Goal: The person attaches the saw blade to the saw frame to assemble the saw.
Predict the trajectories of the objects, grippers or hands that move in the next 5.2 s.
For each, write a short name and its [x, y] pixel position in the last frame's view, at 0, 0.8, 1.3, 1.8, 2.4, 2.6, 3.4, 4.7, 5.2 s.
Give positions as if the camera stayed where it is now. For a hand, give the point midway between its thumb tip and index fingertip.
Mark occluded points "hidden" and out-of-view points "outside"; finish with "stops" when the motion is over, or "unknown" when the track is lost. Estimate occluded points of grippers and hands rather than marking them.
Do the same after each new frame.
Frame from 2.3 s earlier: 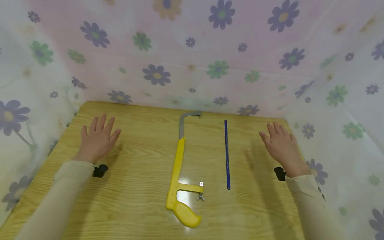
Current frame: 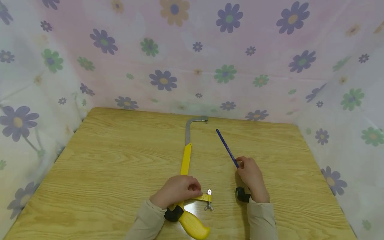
blue saw blade: [232, 156] [231, 161] [231, 162] [231, 162] [231, 162] [230, 162] [229, 152] [214, 157] [211, 154]
right hand: [243, 165] [242, 169] [242, 169] [243, 168] [242, 169] [242, 170] [234, 158] [218, 154] [215, 152]

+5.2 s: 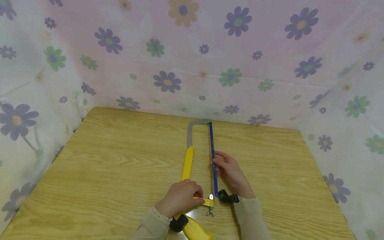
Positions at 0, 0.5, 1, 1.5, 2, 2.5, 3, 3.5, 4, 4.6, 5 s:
right hand: [218, 156] [216, 156] [215, 158] [216, 169] [213, 179] [213, 181] [213, 184] [213, 186] [214, 185] [219, 188] [221, 203]

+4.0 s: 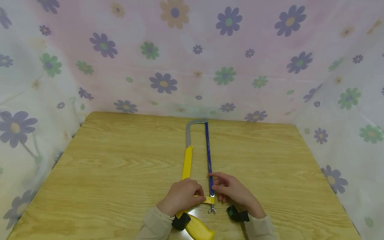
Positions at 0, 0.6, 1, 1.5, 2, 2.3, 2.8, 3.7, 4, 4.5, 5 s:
right hand: [214, 182] [218, 185] [221, 200] [219, 207] [219, 211] stops

